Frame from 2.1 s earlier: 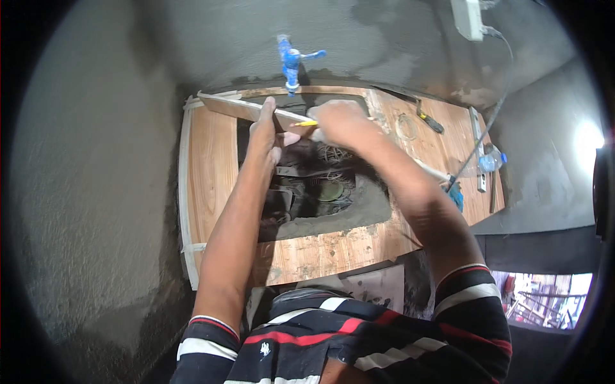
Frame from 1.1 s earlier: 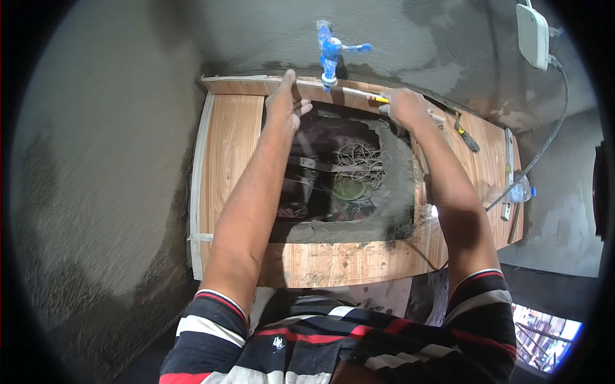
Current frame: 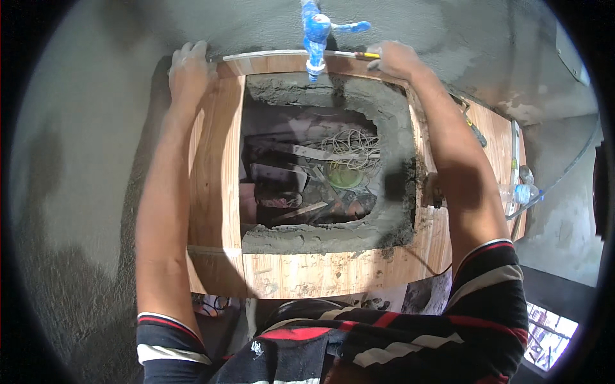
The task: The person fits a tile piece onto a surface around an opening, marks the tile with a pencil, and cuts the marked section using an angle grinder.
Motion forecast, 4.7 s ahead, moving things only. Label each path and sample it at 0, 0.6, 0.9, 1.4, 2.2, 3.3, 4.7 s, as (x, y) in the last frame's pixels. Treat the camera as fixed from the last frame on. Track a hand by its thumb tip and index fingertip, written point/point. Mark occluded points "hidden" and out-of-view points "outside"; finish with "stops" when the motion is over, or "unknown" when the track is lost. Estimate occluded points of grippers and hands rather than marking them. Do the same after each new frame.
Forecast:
long wood-grain tile strip: (291, 63) (313, 62) (316, 63) (303, 62) (299, 61) (320, 62) (305, 61)
yellow pencil: (370, 56) (407, 67) (408, 69) (412, 69) (413, 69) (409, 68) (418, 71)
left hand: (212, 57)/(201, 48) (191, 68)/(197, 55) (194, 67)/(199, 55) (200, 64)/(200, 58) (194, 63)/(203, 50) (204, 65)/(204, 63) (208, 69)/(208, 58)
right hand: (369, 66)/(372, 57) (410, 80)/(410, 73) (409, 83)/(411, 72) (410, 81)/(412, 71) (408, 80)/(414, 71) (417, 83)/(416, 75) (419, 83)/(415, 75)

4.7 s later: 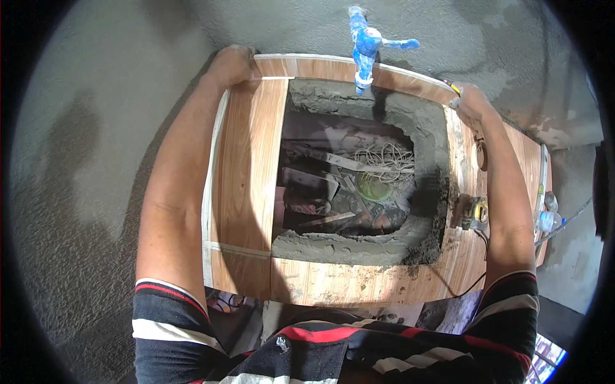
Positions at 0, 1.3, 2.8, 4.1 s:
long wood-grain tile strip: (346, 71) (358, 71) (349, 70) (358, 73)
left hand: (248, 71)/(248, 60) (247, 71)/(241, 61) (257, 64)/(263, 54) (302, 63)/(303, 58)

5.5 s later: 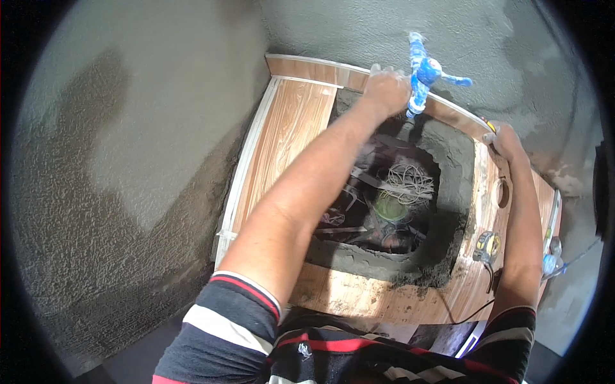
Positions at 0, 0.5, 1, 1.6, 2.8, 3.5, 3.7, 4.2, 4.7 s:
yellow pencil: (491, 126) (492, 122) (519, 130) (402, 183) (293, 69) (303, 71) (295, 71) (331, 66) (338, 119)
left hand: (408, 90)/(405, 86) (419, 98)/(413, 87) (417, 94)/(413, 86) (409, 92)/(412, 87) (415, 97)/(415, 86) (417, 100)/(416, 87) (412, 100)/(414, 87) (416, 98)/(417, 85) (420, 107)/(421, 100)
right hand: (487, 135)/(488, 130) (488, 134)/(489, 125) (508, 127)/(511, 133) (395, 187)/(395, 178) (283, 73)/(285, 70) (291, 76)/(290, 71) (287, 77)/(286, 72) (328, 75)/(334, 67) (324, 152)/(325, 141)

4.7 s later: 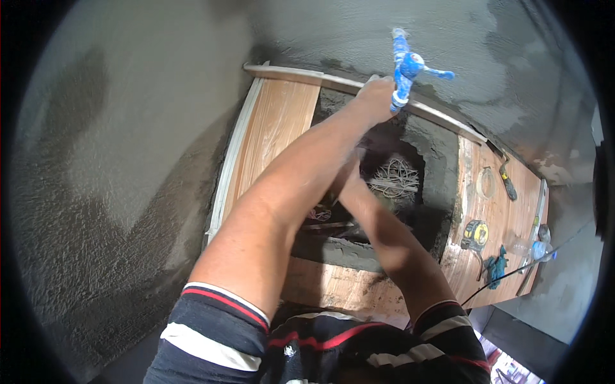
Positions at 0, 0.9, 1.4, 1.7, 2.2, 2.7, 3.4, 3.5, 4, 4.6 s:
long wood-grain tile strip: (377, 93) (358, 154) (423, 195) (436, 229) (495, 265) (495, 286) (487, 283) (488, 280) (491, 264) (497, 260)
yellow pencil: (322, 117) (334, 228) (401, 234) (457, 253) (497, 269) (493, 283) (494, 303) (498, 296) (498, 259) hidden
left hand: (402, 103)/(403, 97) (391, 166)/(397, 163) (448, 200)/(433, 188) (484, 210)/(472, 205) (434, 304)/(433, 254) (435, 317)/(443, 277) (444, 304)/(447, 269) (443, 303)/(448, 269) (445, 298)/(450, 263) (451, 287)/(460, 267)
right hand: (308, 149)/(309, 138) (342, 238)/(347, 232) (385, 244)/(381, 238) (445, 245)/(440, 235) (485, 261)/(480, 255) (483, 275)/(480, 268) (484, 300)/(479, 300) (492, 290)/(485, 290) (491, 261)/(487, 261) (493, 259)/(494, 260)

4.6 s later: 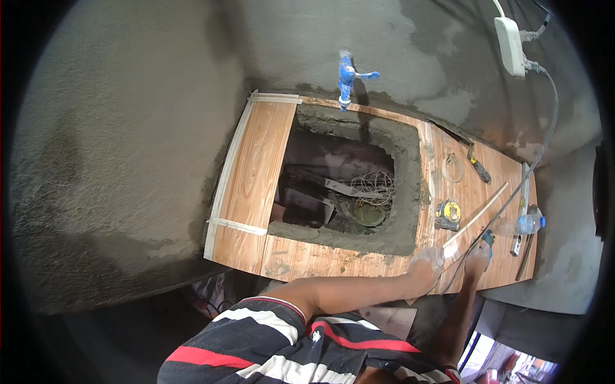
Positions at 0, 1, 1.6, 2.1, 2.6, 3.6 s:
long wood-grain tile strip: (471, 230) (457, 215) (459, 236) (454, 237) (440, 243) (440, 243)
yellow pencil: hidden (483, 239) (486, 240) (484, 233) (518, 279) (396, 224)
left hand: (436, 270)/(440, 249) (405, 291)/(414, 265) (300, 284)/(305, 254) (264, 306)/(266, 295) (250, 293)/(251, 285) (238, 314)/(237, 317)
right hand: (477, 240)/(479, 242) (475, 244)/(475, 251) (476, 242)/(476, 249) (478, 238)/(477, 241) (508, 270)/(503, 267) (377, 231)/(376, 231)

